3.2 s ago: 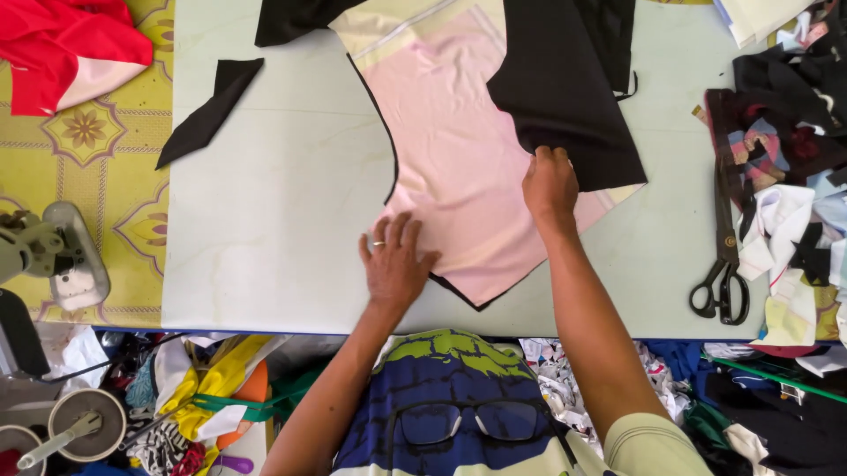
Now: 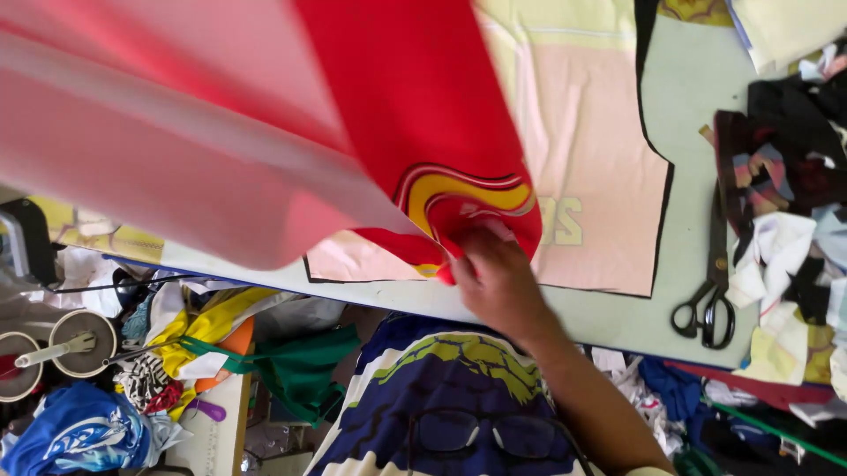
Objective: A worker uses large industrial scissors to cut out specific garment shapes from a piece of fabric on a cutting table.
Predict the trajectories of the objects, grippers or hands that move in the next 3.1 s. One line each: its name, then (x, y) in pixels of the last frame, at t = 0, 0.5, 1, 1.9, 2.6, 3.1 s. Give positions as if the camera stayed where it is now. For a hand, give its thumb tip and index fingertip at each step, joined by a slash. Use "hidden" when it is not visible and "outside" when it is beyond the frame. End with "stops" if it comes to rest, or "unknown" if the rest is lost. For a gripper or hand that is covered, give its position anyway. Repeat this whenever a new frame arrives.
red jersey panel with yellow star: (357, 132) (390, 164) (531, 60) (471, 163) (359, 170) (488, 163)
large black fabric piece: (651, 132) (651, 132) (651, 132) (651, 132) (446, 148) (458, 164)
thin black fabric strip: (634, 99) (634, 99) (634, 99) (634, 99) (634, 99) (605, 199)
small pink fabric scrap: hidden hidden hidden hidden (493, 230) (650, 237)
right hand: (448, 251)/(451, 248) (724, 185)/(739, 186) unknown

